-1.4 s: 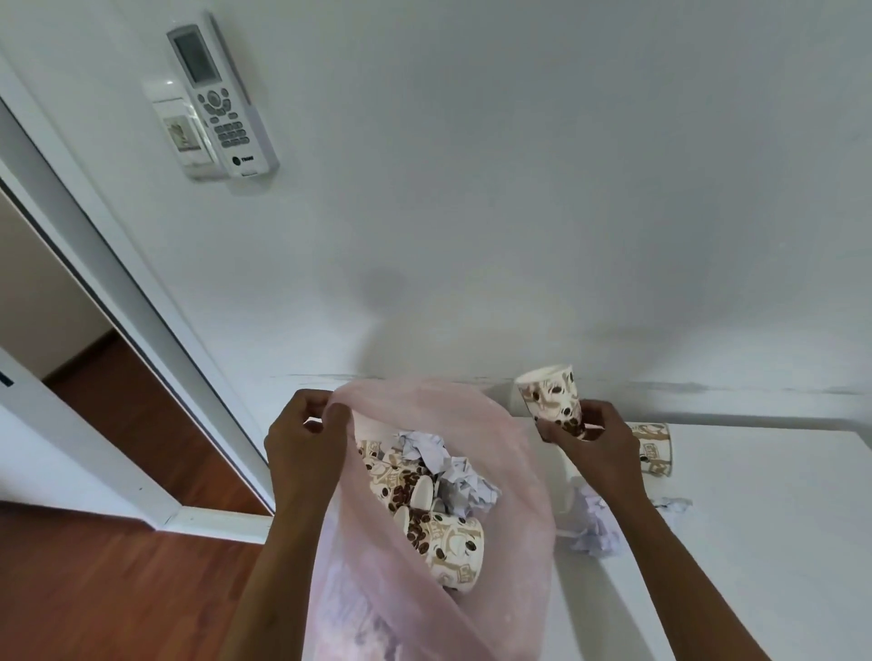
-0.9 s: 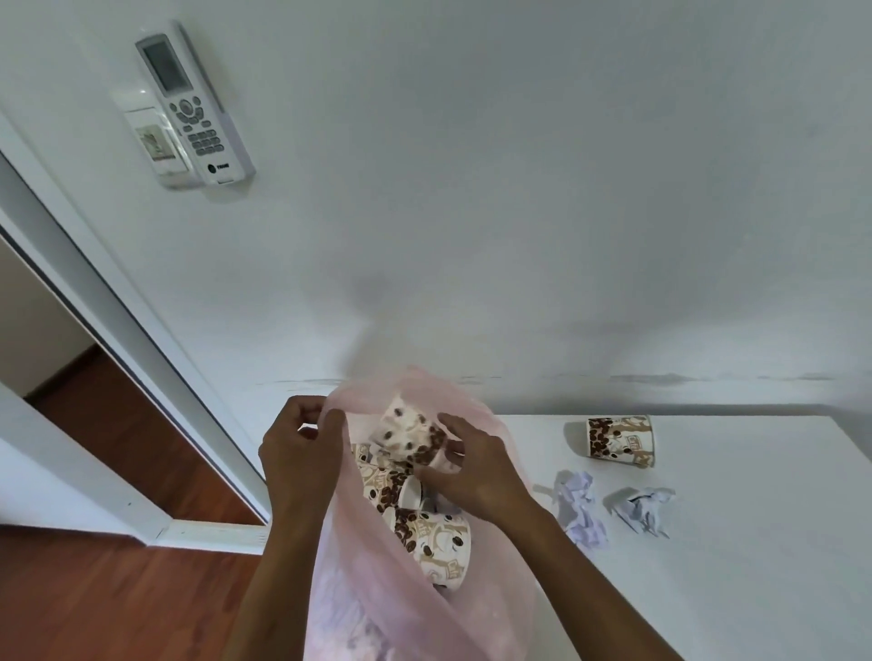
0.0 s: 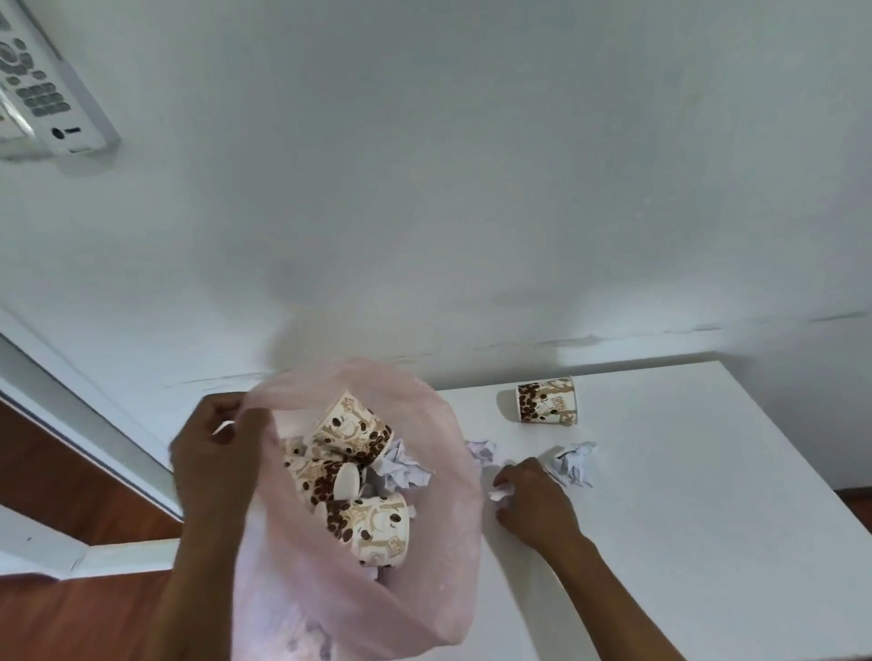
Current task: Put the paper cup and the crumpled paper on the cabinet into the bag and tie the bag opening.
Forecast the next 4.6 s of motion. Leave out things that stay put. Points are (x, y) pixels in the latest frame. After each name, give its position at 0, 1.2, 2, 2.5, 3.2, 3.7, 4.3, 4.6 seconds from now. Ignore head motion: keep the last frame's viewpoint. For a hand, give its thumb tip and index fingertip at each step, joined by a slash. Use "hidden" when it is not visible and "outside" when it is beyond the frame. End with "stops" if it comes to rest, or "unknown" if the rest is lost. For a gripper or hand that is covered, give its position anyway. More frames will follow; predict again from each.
pink plastic bag: (357, 518) (339, 528) (362, 526) (349, 531) (373, 511) (395, 510) (368, 526) (367, 528)
coffee-print paper cup: (546, 402) (546, 402) (546, 402) (546, 402) (545, 402) (503, 369) (337, 443) (333, 445)
crumpled white paper: (501, 493) (399, 435) hidden hidden hidden hidden hidden hidden
crumpled white paper: (481, 451) (481, 451) (443, 427) (317, 442) (365, 427) stops
left hand: (256, 406)/(262, 401) (232, 423)/(239, 414) (260, 409)/(264, 405) (254, 406)/(259, 401) (326, 381)/(327, 377) (299, 378)/(303, 373) (291, 395)/(293, 382) (291, 394)/(294, 382)
right hand: (503, 506)/(496, 485) (390, 429)/(371, 404) (428, 415)/(448, 412) (355, 454)/(333, 423) (543, 418)/(543, 379) (487, 375)/(521, 357) (321, 461)/(350, 410) (320, 461)/(325, 409)

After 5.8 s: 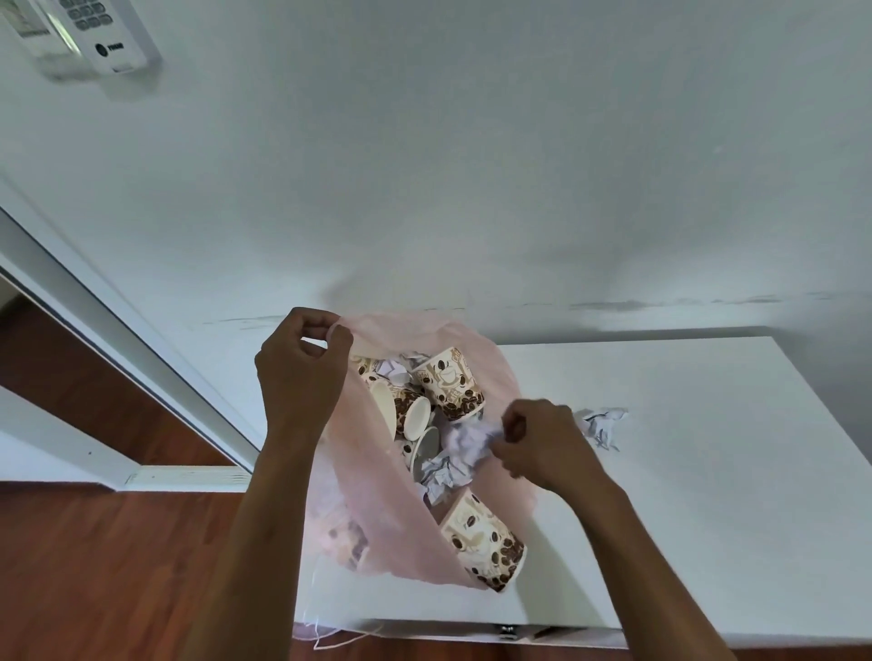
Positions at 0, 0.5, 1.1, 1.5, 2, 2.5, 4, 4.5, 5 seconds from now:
pink plastic bag: (409, 457) (404, 454) (390, 463) (399, 460) (415, 446) (420, 446) (403, 455) (413, 434) (361, 375)
coffee-print paper cup: (450, 383) (450, 383) (450, 383) (450, 383) (450, 383) (450, 383) (450, 383) (434, 370) hidden
coffee-print paper cup: (377, 398) (377, 398) (377, 398) (377, 398) (377, 398) (377, 398) (377, 398) (405, 442) hidden
coffee-print paper cup: (482, 541) (474, 542) (374, 358) (370, 371) (380, 373) (380, 373) (380, 373) (366, 375) hidden
crumpled grey-white paper: (601, 427) (601, 427) (601, 427) (601, 427) (587, 410) (577, 399) (466, 532) (479, 506) hidden
crumpled white paper: (470, 439) (430, 463) hidden hidden hidden hidden hidden hidden hidden
left hand: (337, 327)/(342, 322) (333, 325)/(336, 320) (323, 322)/(324, 316) (329, 315)/(332, 311) (348, 314)/(350, 312) (353, 314)/(354, 311) (319, 321)/(322, 320) (309, 323)/(310, 373) (125, 309)/(109, 303)
right hand: (493, 443)/(506, 445) (466, 575)/(467, 495) (371, 393)/(386, 325) (388, 379)/(370, 336) (540, 360)/(541, 352) (550, 390)/(576, 395) (511, 476)/(527, 492) (516, 404)/(515, 408) (517, 240)/(512, 206)

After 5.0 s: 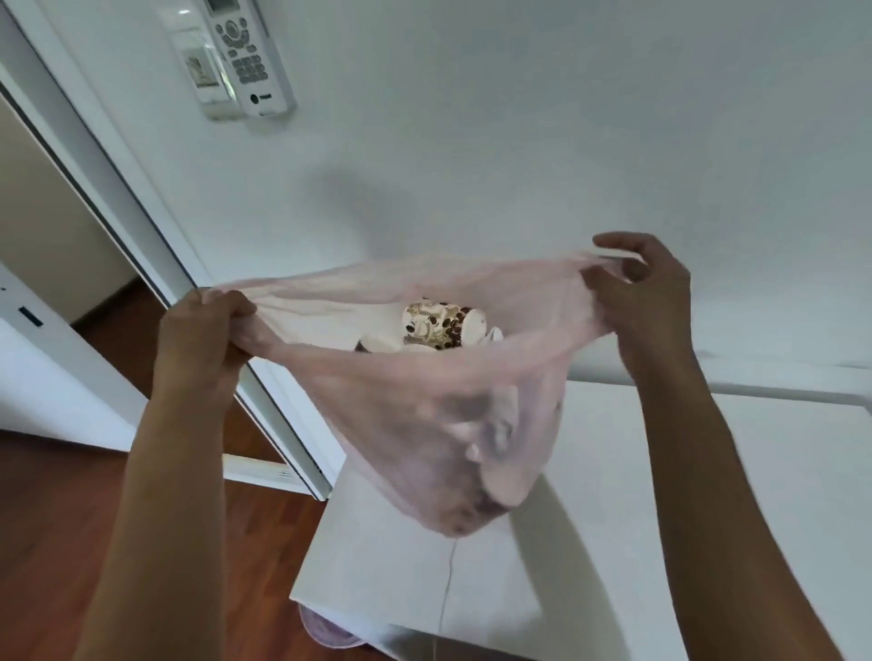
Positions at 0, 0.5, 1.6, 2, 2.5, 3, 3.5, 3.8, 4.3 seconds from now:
pink plastic bag: (433, 388) (429, 394) (407, 403) (391, 444) (402, 483) (419, 496) (422, 496) (421, 480) (444, 475)
left hand: (247, 308)/(239, 302) (234, 321)/(236, 324) (335, 313)/(343, 322) (348, 330)/(320, 360) (401, 382)/(403, 405) (421, 408)/(407, 445) (451, 449)/(435, 434) (444, 449)/(443, 433) (463, 462)/(462, 441)
right hand: (592, 279)/(591, 247) (626, 303)/(639, 327) (544, 356)/(528, 352) (500, 336)/(512, 386) (446, 414)/(450, 425) (467, 414)/(467, 429) (451, 449)/(460, 439) unknown

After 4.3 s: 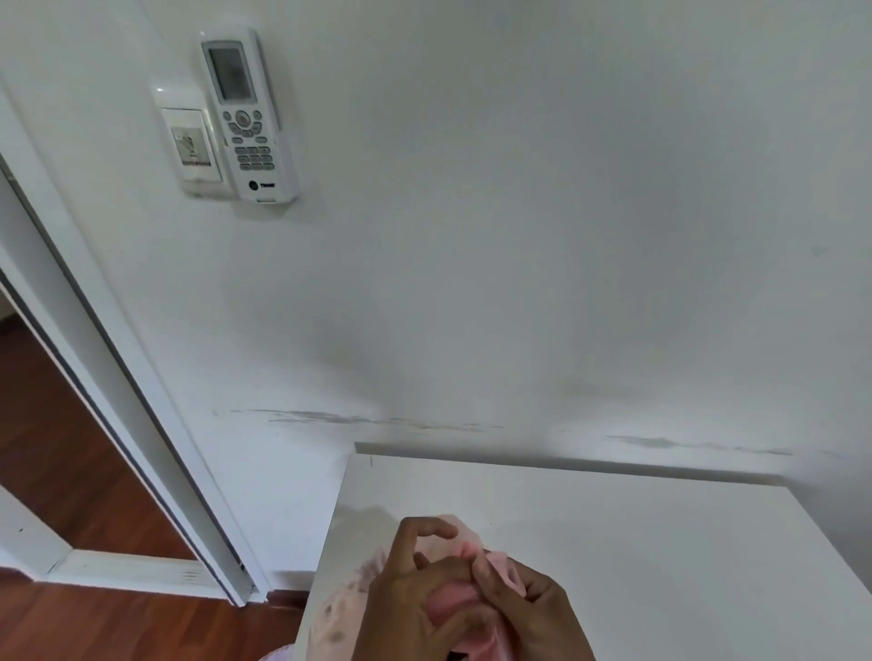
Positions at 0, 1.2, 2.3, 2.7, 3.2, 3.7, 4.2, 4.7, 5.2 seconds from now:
pink plastic bag: (450, 604) (459, 543) (470, 588) (482, 599) (502, 601) (507, 577) (467, 584) (256, 643) (100, 660)
left hand: (502, 611)/(499, 584) (459, 543)/(475, 530) (393, 498)/(404, 499) (465, 499)/(468, 512) (426, 540)/(423, 525) (447, 520)/(431, 499) (415, 551)/(390, 527) (176, 632)/(173, 623) (46, 638)/(50, 640)
right hand: (508, 564)/(504, 570) (468, 548)/(503, 570) (525, 536)/(532, 541) (523, 507)/(522, 524) (582, 528)/(581, 536) (577, 532)/(582, 514) (514, 555)/(524, 529) (295, 587)/(328, 536) (128, 606)/(187, 568)

